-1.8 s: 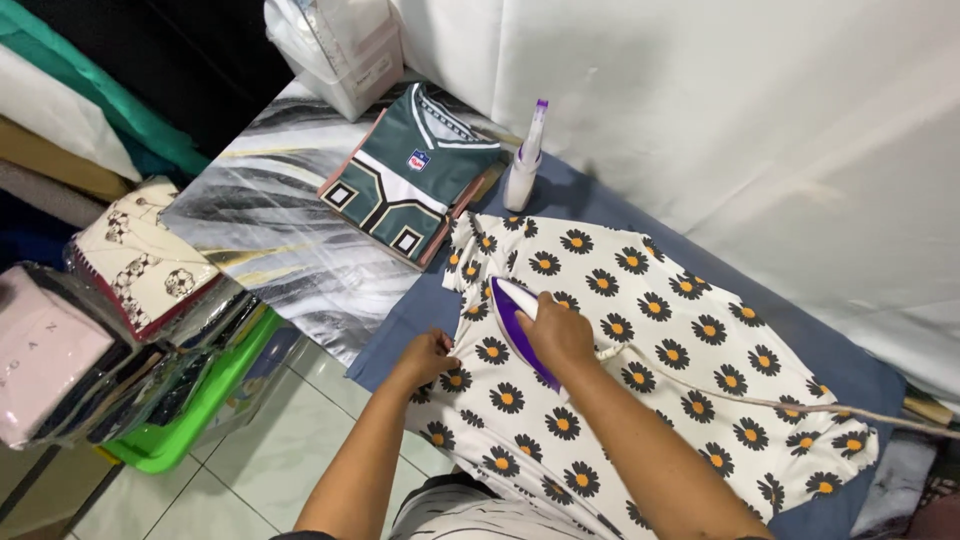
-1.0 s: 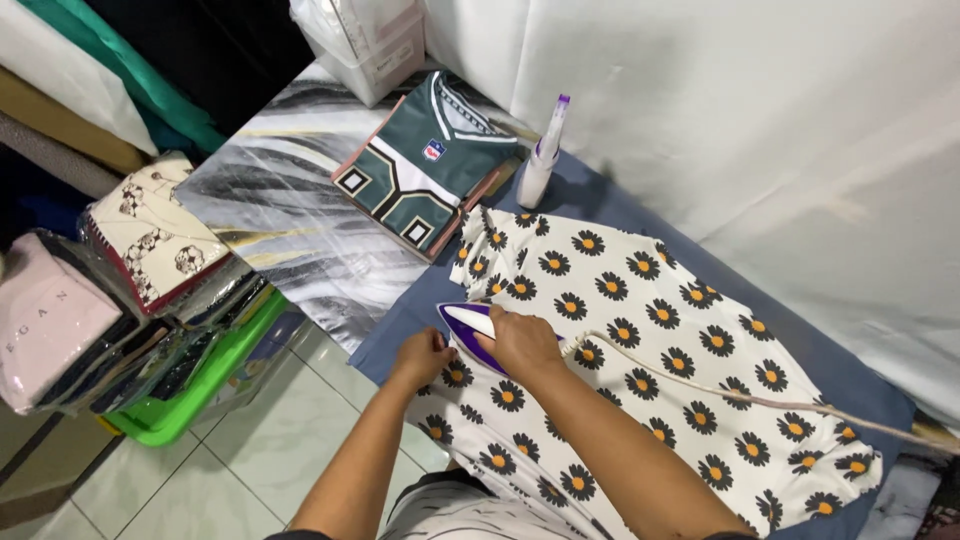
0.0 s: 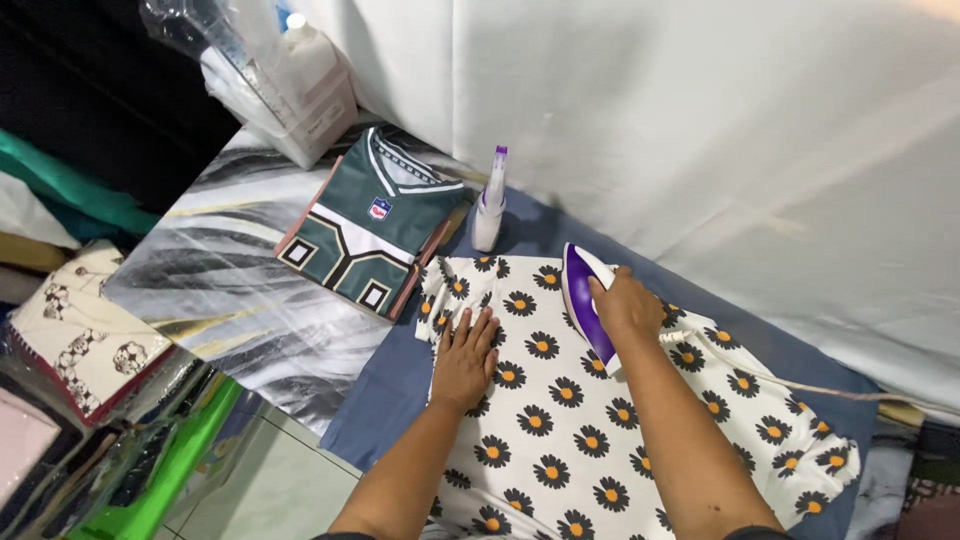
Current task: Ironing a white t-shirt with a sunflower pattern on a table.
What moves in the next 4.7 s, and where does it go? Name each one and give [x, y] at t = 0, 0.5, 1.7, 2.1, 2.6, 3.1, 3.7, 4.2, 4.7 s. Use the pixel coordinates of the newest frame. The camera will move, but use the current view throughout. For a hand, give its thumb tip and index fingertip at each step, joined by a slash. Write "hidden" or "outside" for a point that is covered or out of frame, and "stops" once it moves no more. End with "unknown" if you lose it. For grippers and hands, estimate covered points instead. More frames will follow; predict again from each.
purple and white iron: [591, 306] [595, 383] [636, 353] [651, 323] [666, 477] [694, 425] [717, 371] [711, 467] [756, 476]
left hand: [497, 349]/[496, 317] [495, 349]/[497, 315] [540, 337]/[535, 293] [540, 336]/[533, 292] [534, 333]/[531, 291] [560, 364]/[559, 322] [568, 378]/[562, 332] [562, 367]/[559, 324] [552, 367]/[553, 325]
right hand: [591, 281]/[620, 284] [582, 369]/[604, 353] [637, 339]/[661, 346] [649, 302]/[674, 310] [651, 483]/[676, 479] [692, 409]/[713, 411] [719, 349]/[738, 366] [713, 455]/[733, 458] [769, 458]/[778, 480]

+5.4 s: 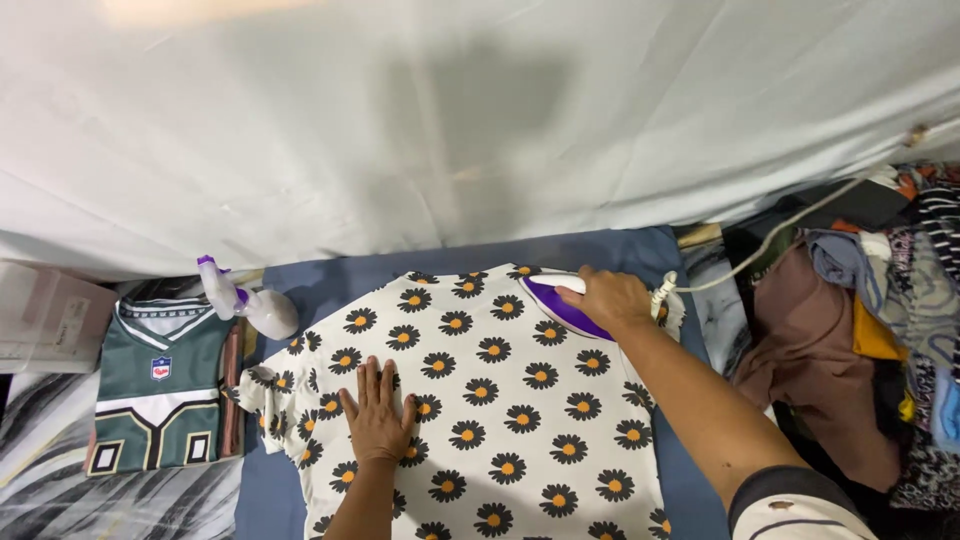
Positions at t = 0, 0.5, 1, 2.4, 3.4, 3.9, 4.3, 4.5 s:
purple and white iron: [571, 301] [566, 288] [570, 295] [795, 434] [735, 445] stops
white sunflower-pattern t-shirt: [477, 408] [477, 408] [477, 408] [477, 408] [491, 403] [512, 417] [523, 443] [526, 442]
left hand: [409, 394]/[388, 360] [409, 394]/[387, 360] [408, 395]/[387, 361] [402, 410]/[384, 377] [345, 451]/[326, 452] [433, 450]/[434, 422] [415, 404]/[420, 377] [362, 364]/[368, 356]
right hand: [555, 290]/[586, 284] [555, 280]/[583, 269] [554, 269]/[581, 267] [725, 388]/[746, 381] [700, 375]/[711, 368] [459, 435]/[451, 411] [444, 450]/[443, 426] [555, 391]/[551, 380]

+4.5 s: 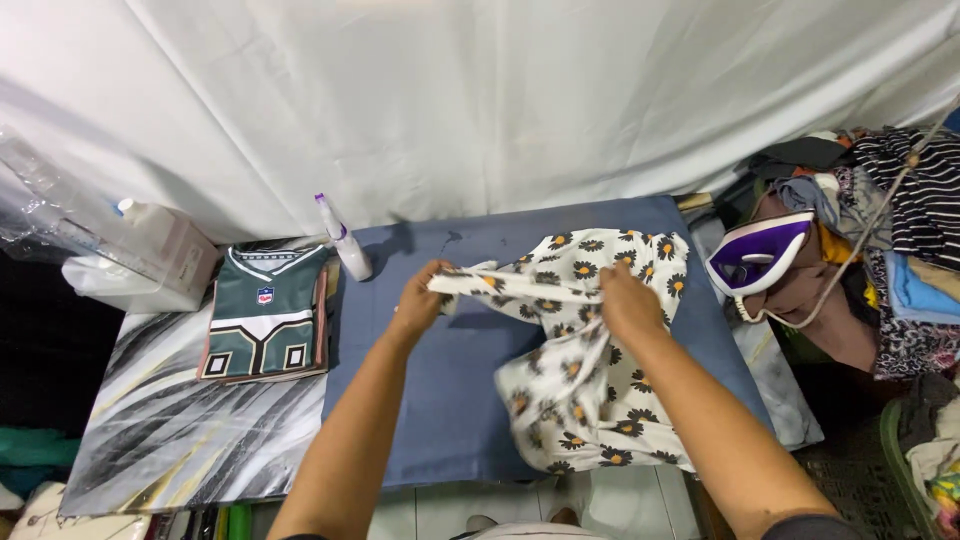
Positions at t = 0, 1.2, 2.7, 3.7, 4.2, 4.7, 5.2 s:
white sunflower-pattern t-shirt: [588, 337] [554, 201] [551, 336] [536, 321] [540, 251] [546, 234] [523, 155]
left hand: [453, 282]/[459, 273] [328, 140]/[324, 124] [385, 479]/[386, 453] [354, 413]/[351, 410] [254, 278]/[253, 275] [232, 159]/[219, 149] [239, 92]/[235, 80]
right hand: [611, 291]/[607, 283] [719, 125]/[709, 100] [756, 408]/[742, 393] [709, 371]/[710, 367] [823, 225]/[823, 225] [816, 121]/[813, 115] [799, 89]/[817, 63]

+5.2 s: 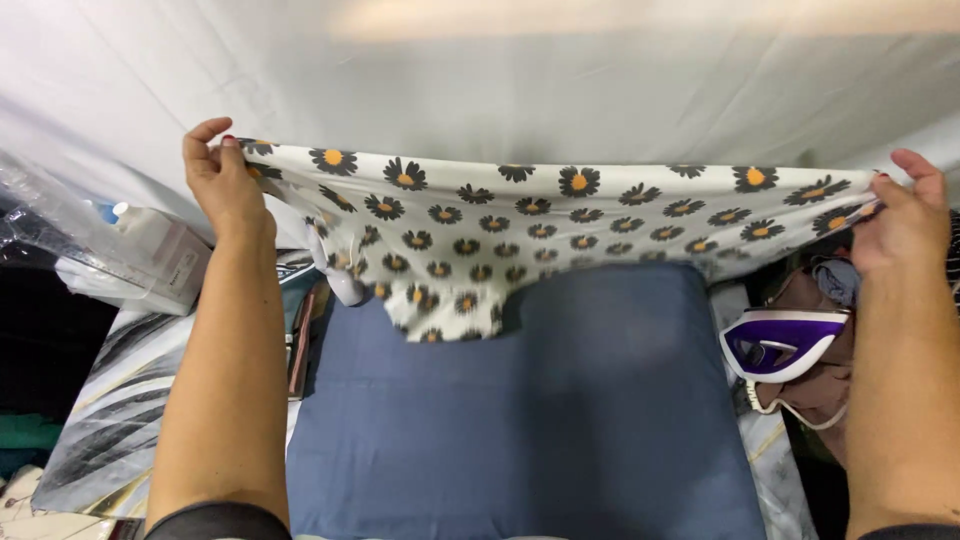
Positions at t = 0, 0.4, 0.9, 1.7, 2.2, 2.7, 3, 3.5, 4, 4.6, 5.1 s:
white sunflower-pattern t-shirt: [533, 225] [541, 291] [536, 351] [530, 377] [541, 374] [550, 378] [556, 376] [545, 376] [539, 377] [545, 378] [542, 386]
left hand: [232, 138]/[228, 125] [285, 287]/[292, 284] [323, 430]/[321, 414] [310, 460]/[309, 449] [526, 496]/[531, 469] [574, 471]/[578, 464] [583, 480]/[586, 476] [593, 477]/[593, 469] [603, 486]/[605, 477] [631, 499]/[630, 489] [680, 526]/[708, 506]
right hand: [871, 182]/[898, 155] [807, 348]/[809, 328] [754, 443]/[762, 423] [739, 480]/[744, 485] [730, 474]/[739, 463] [754, 428]/[746, 410] [743, 399]/[741, 390] [730, 402]/[749, 404] [745, 487]/[752, 480] [751, 464]/[768, 467] [747, 417]/[746, 410]

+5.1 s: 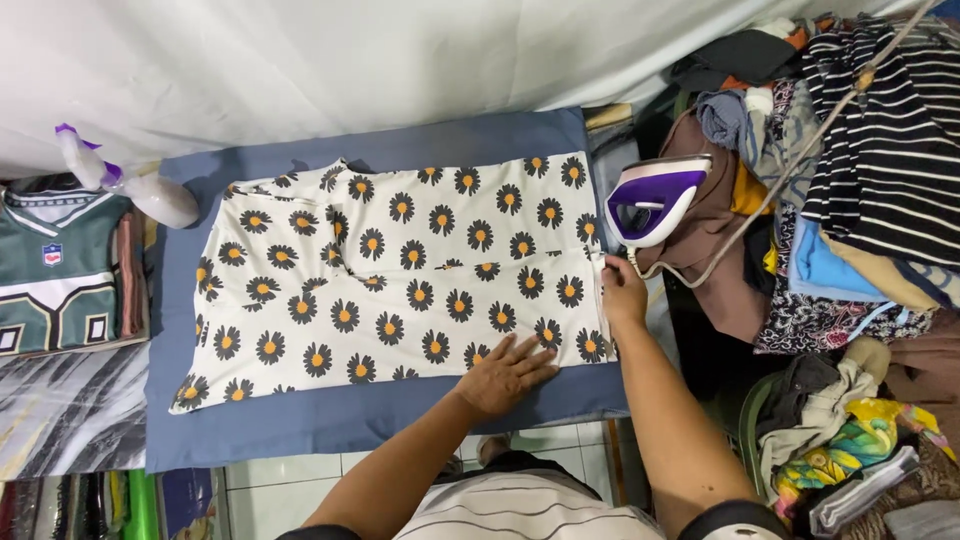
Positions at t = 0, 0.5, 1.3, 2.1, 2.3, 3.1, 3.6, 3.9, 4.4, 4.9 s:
left hand: [528, 382]/[554, 360] [510, 369]/[516, 356] [522, 378]/[525, 343] [256, 384]/[207, 380] [182, 392]/[148, 389] [181, 385]/[173, 387] [203, 284]/[195, 282] [169, 294]/[153, 292] [197, 316]/[189, 319] [200, 398]/[194, 392]
right hand: [602, 269]/[603, 262] [592, 347]/[607, 339] [591, 288]/[609, 280] [467, 323]/[470, 283] [439, 332]/[440, 295] [431, 323]/[446, 288] stops

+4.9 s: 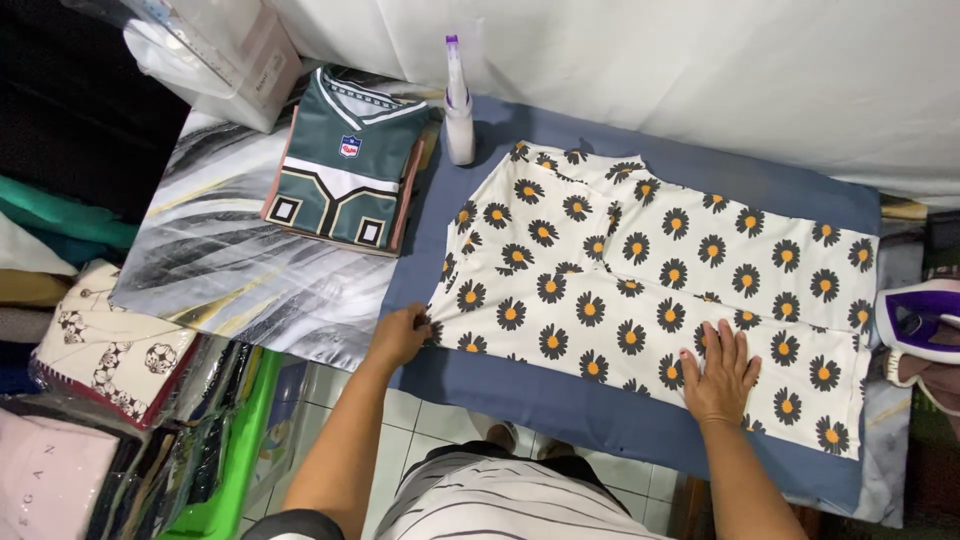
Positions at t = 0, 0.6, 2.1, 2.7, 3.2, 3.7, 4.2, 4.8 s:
white sunflower-pattern t-shirt: [648, 285] [636, 287] [641, 296] [638, 294] [646, 297] [642, 296] [672, 304] [672, 304]
left hand: [432, 329]/[423, 320] [461, 343]/[491, 317] [439, 331]/[423, 320] [415, 349]/[412, 325] [421, 342]/[417, 315] [613, 322]/[639, 302] [651, 354]/[675, 327] [752, 415]/[754, 368]
right hand: [683, 352]/[707, 325] [739, 418]/[746, 379] [816, 393]/[818, 392] [818, 438]/[818, 418] [832, 454]/[825, 428] [844, 376]/[847, 377] [829, 370]/[841, 350] [742, 396]/[760, 355]

